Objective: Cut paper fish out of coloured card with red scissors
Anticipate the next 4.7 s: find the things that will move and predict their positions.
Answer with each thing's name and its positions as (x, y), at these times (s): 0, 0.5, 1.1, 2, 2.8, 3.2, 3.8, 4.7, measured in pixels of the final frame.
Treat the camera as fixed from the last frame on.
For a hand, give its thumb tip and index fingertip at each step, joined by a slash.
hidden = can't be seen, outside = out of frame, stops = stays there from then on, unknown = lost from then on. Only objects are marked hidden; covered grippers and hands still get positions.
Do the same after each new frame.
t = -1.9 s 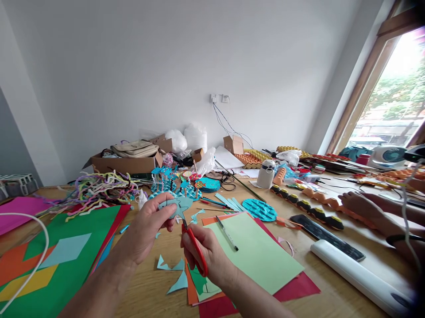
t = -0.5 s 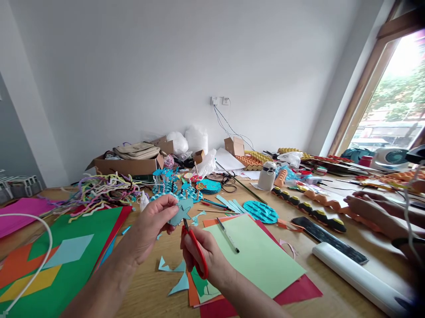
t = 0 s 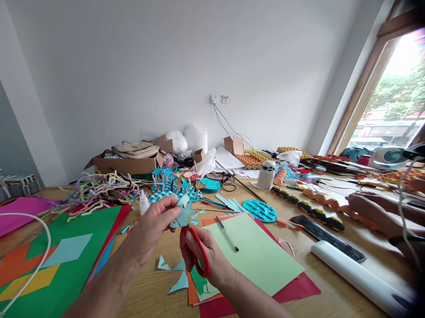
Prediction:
red-handled scissors: (195, 240) (195, 239) (194, 239) (195, 240) (195, 240) (195, 239) (195, 236) (209, 217)
left hand: (183, 208)/(182, 213) (184, 208)/(182, 214) (185, 209)/(184, 216) (186, 208)/(180, 217) (184, 207)/(180, 215) (183, 206)/(181, 211) (184, 205)/(180, 207) (188, 216)/(184, 210)
right hand: (185, 229)/(183, 249) (186, 228)/(183, 247) (185, 230)/(183, 248) (183, 229)/(184, 247) (182, 228)/(186, 247) (182, 228)/(186, 247) (185, 226)/(185, 244) (191, 223)/(199, 219)

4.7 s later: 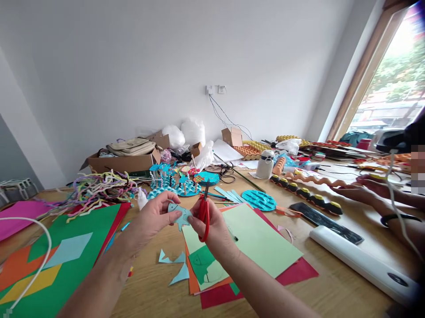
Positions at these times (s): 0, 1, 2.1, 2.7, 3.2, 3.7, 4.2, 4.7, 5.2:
red-handled scissors: (205, 210) (185, 232) stops
light blue card fish: (180, 215) (166, 200) (170, 202) (170, 202) (170, 202) (168, 201) (167, 200) (166, 200) (163, 201)
left hand: (184, 210)/(180, 205) (173, 196)/(170, 202) (177, 196)/(173, 201) (177, 196)/(175, 201) (177, 197)/(174, 201) (176, 197)/(175, 201) (174, 197)/(174, 198) stops
right hand: (187, 217)/(195, 213) (175, 226)/(178, 246) (180, 222)/(181, 240) (180, 222)/(182, 240) (178, 220)/(183, 239) (176, 223)/(185, 240) (177, 227)/(187, 241) (177, 230)/(183, 241) (178, 230)/(187, 243)

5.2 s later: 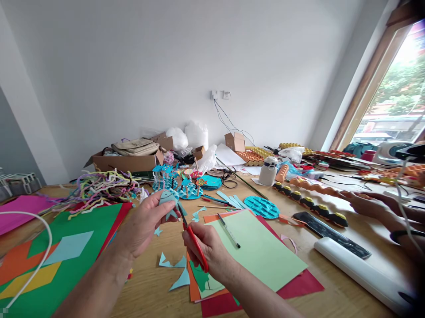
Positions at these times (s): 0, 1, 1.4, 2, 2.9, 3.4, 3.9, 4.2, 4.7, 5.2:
light blue card fish: (169, 202) (168, 204) (167, 204) (166, 205) (180, 210) (185, 209) stops
right hand: (182, 233)/(190, 247) (184, 235)/(191, 247) (182, 237)/(192, 250) (183, 236)/(188, 247) (182, 227)/(187, 245) (184, 226)/(187, 245) (186, 224)/(187, 243) (185, 225)/(187, 245) stops

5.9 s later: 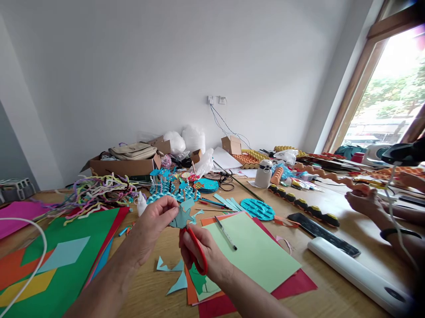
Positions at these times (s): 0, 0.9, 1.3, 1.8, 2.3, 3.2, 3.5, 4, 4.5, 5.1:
red-handled scissors: (193, 239) (192, 241) (192, 242) (190, 239) (190, 239) (189, 239) (189, 239) (189, 239) (200, 219) (193, 200)
light blue card fish: (183, 215) (181, 216) (176, 220) (173, 222) (172, 223) (171, 223) (169, 223) (169, 223) (174, 225) (171, 206)
left hand: (181, 207)/(178, 213) (180, 208)/(177, 214) (179, 207)/(176, 212) (178, 209)/(174, 213) (178, 210)/(174, 214) (175, 211)/(172, 215) (175, 211)/(171, 215) (175, 210)/(171, 214) (178, 213)/(175, 215) (168, 195)/(170, 204)
right hand: (182, 229)/(183, 247) (182, 229)/(185, 250) (181, 230)/(185, 251) (180, 233)/(184, 250) (178, 235)/(184, 251) (178, 236)/(183, 253) (178, 237)/(184, 251) (178, 236)/(184, 251) (183, 230)/(189, 220) (177, 209)/(186, 204)

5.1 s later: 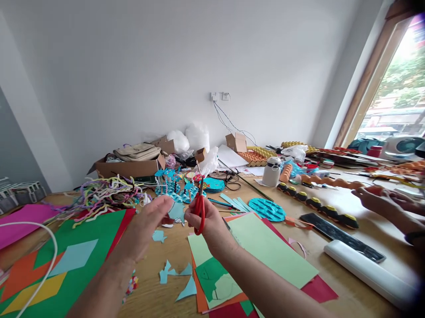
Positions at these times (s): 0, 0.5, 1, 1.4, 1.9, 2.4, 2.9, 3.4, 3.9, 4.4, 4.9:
red-handled scissors: (200, 204) (201, 205) (198, 202) (193, 208) (205, 213) (199, 224) (197, 232) (199, 236) stops
light blue card fish: (177, 211) (168, 208) (172, 210) (177, 218) (177, 226) (179, 224) (178, 225) (183, 231) (182, 233) stops
left hand: (173, 199)/(176, 208) (176, 203)/(171, 209) (178, 206)/(175, 212) (183, 216)/(182, 221) (185, 213)/(181, 216) (185, 210)/(184, 217) (183, 209)/(183, 219) (189, 214)/(187, 224) stops
right hand: (184, 214)/(192, 208) (187, 214)/(194, 210) (185, 212)/(192, 205) (185, 217)/(188, 211) (191, 217)/(194, 217) (190, 223)/(194, 227) (187, 232)/(196, 242) (189, 235)/(199, 247) (189, 237)/(200, 248) stops

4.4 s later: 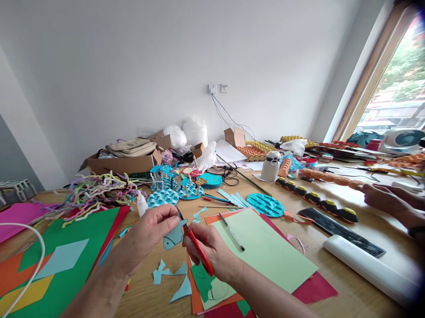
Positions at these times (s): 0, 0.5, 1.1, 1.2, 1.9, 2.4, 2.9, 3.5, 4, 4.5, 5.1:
red-handled scissors: (193, 238) (192, 237) (191, 238) (191, 238) (191, 237) (188, 244) (187, 246) (190, 242) (189, 243) (190, 247) (189, 248)
light blue card fish: (173, 235) (171, 235) (165, 231) (165, 231) (165, 233) (159, 239) (154, 242) (160, 239) (158, 242) (156, 244) (155, 246)
left hand: (181, 215)/(181, 225) (179, 216)/(179, 226) (177, 214)/(174, 224) (177, 214)/(175, 225) (178, 216)/(178, 225) (172, 223)/(167, 233) (167, 228)/(163, 238) (174, 222)/(170, 233) (172, 225)/(171, 235) (170, 229)/(168, 238) (169, 232)/(167, 238)
right hand: (182, 238)/(195, 251) (184, 239)/(196, 251) (183, 241)/(192, 253) (182, 240)/(191, 254) (185, 242)/(195, 252) (180, 246)/(195, 256) (177, 250)/(193, 260) (179, 242)/(190, 258) (180, 249)/(191, 259) (181, 252)/(191, 261) (181, 253)/(197, 257)

